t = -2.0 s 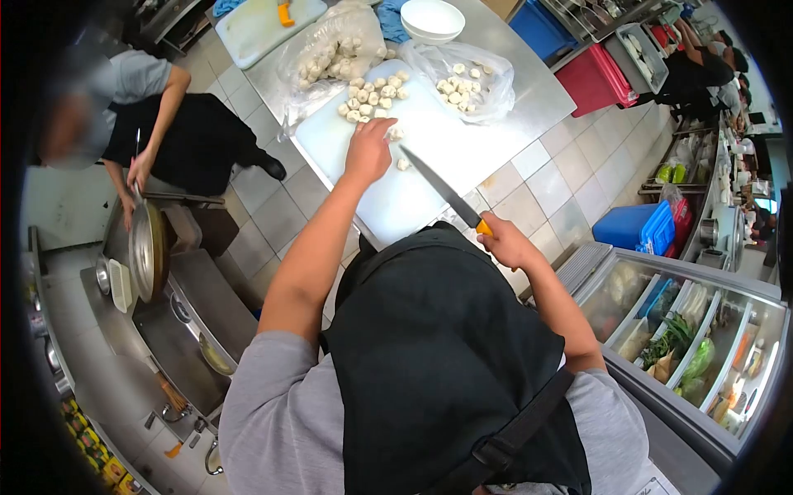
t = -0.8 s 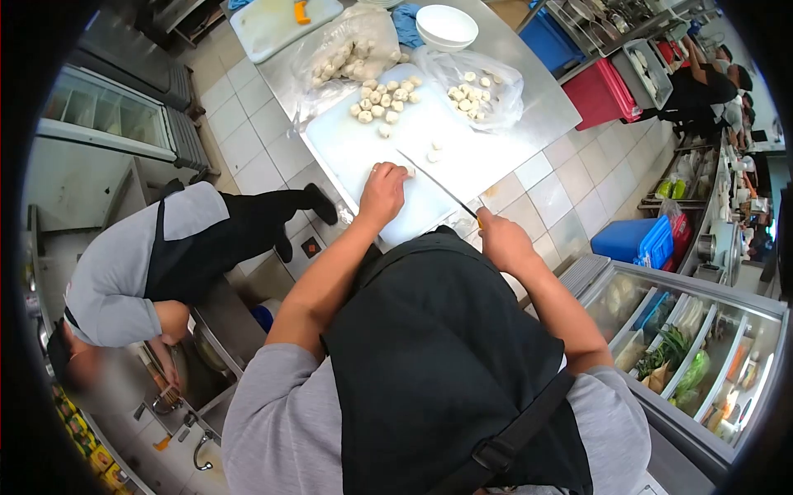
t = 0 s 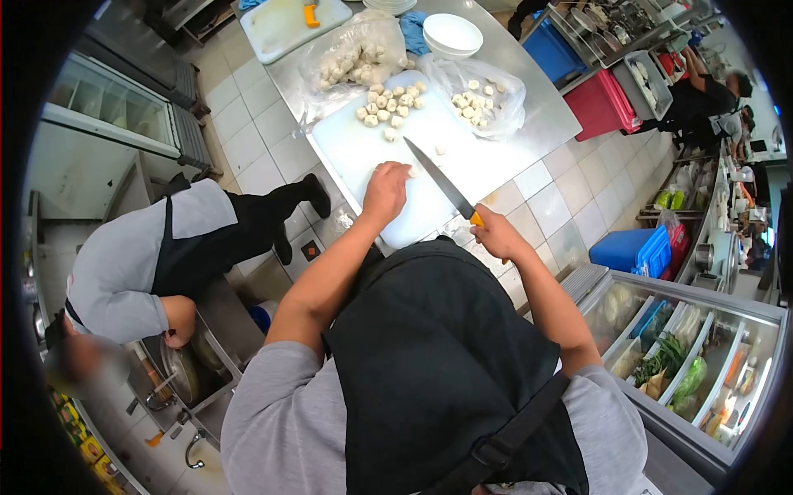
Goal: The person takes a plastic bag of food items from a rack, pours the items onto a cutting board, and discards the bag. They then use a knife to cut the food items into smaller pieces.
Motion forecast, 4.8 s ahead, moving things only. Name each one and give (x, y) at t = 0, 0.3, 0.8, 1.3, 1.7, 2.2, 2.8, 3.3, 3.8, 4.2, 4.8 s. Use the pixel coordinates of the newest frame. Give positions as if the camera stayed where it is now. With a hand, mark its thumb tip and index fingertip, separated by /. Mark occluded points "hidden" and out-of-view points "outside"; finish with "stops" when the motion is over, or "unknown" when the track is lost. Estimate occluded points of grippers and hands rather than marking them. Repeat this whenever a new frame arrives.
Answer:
knife with orange handle: (446, 188) (446, 213) (446, 185) (433, 192) (440, 205) (441, 188) (447, 200) (441, 188) (431, 208) (413, 199) (433, 225)
small white food ball: (389, 134) (392, 135) (402, 182) (400, 179) (398, 182) (403, 176) hidden hidden hidden hidden hidden
small white food ball: hidden hidden hidden hidden hidden hidden (396, 124) (396, 180) (392, 185) (395, 184) (397, 182)
left hand: (401, 174)/(405, 166) (389, 139)/(394, 126) (404, 188)/(398, 176) (396, 187)/(396, 181) (395, 188)/(395, 182) (390, 165)/(387, 156) (397, 139)/(400, 124) (393, 186)/(391, 176) (387, 189)/(389, 185) (388, 192)/(391, 187) (370, 135)/(370, 116)
right hand: (472, 229)/(476, 220) (477, 246)/(479, 238) (473, 231)/(478, 222) (472, 236)/(475, 226) (488, 245)/(483, 230) (465, 232)/(469, 224) (466, 243)/(472, 234) (463, 236)/(468, 223) (476, 247)/(478, 235) (454, 236)/(452, 222) (470, 257)/(469, 246)

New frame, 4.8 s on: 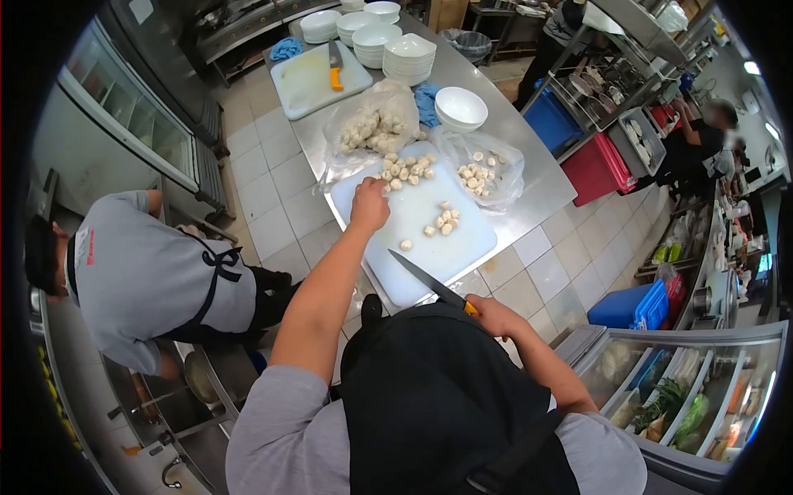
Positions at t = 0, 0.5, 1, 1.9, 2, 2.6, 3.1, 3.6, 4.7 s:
knife with orange handle: (436, 286) (452, 254) (436, 257) (431, 257) (421, 254) (437, 272) (447, 249) (438, 252) (440, 256)
small white food ball: (385, 187) (389, 197) (402, 239) (403, 240) (401, 238) (405, 239) hidden hidden hidden
small white food ball: hidden hidden (394, 183) (394, 183) (394, 183) (397, 185) (394, 222) (409, 239) (409, 237)
left hand: (383, 199)/(384, 182) (392, 207)/(387, 195) (399, 246)/(398, 238) (396, 247)/(400, 242) (395, 247)/(400, 242) (392, 191)/(394, 180) (399, 228)/(392, 218) (404, 245)/(406, 240) (379, 191)/(375, 178)
right hand: (469, 316)/(469, 306) (469, 294)/(469, 283) (464, 293)/(468, 284) (474, 288)/(468, 276) (459, 285)/(455, 273) (467, 302)/(471, 294) (464, 289)/(469, 280) (470, 292)/(475, 282) (466, 291)/(467, 283)

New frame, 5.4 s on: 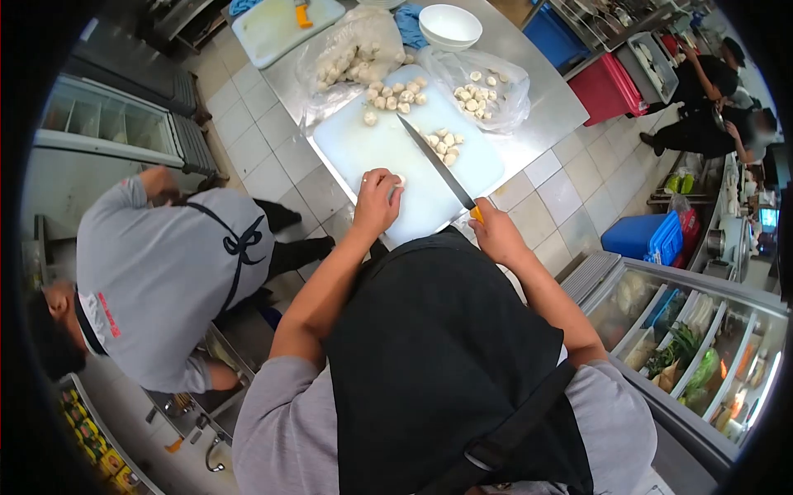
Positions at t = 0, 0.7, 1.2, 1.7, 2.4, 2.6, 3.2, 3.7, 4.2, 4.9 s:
knife with orange handle: (444, 172) (443, 204) (443, 183) (453, 197) (430, 179) (424, 184) (406, 177) (424, 200) (442, 180) (426, 179)
small white food ball: (369, 118) (369, 118) (369, 118) (366, 124) (404, 177) (404, 180) (403, 182) (410, 173) hidden hidden
small white food ball: hidden hidden hidden hidden hidden hidden hidden (399, 101) (401, 123) (399, 186)
left hand: (399, 190)/(398, 179) (392, 188)/(395, 185) (389, 169)/(391, 162) (367, 131)/(368, 117) (398, 184)/(400, 179) (399, 184)/(402, 179) (398, 184)/(401, 181) (401, 101)/(399, 90) (407, 131)/(403, 117) (397, 195)/(397, 186)
right hand: (473, 224)/(478, 212) (493, 240)/(488, 228) (467, 223)/(470, 216) (477, 237)/(476, 226) (471, 222)/(468, 208) (467, 223)/(462, 207) (447, 212)/(442, 201) (455, 229)/(456, 216) (466, 224)/(467, 212) (467, 228)/(462, 209)

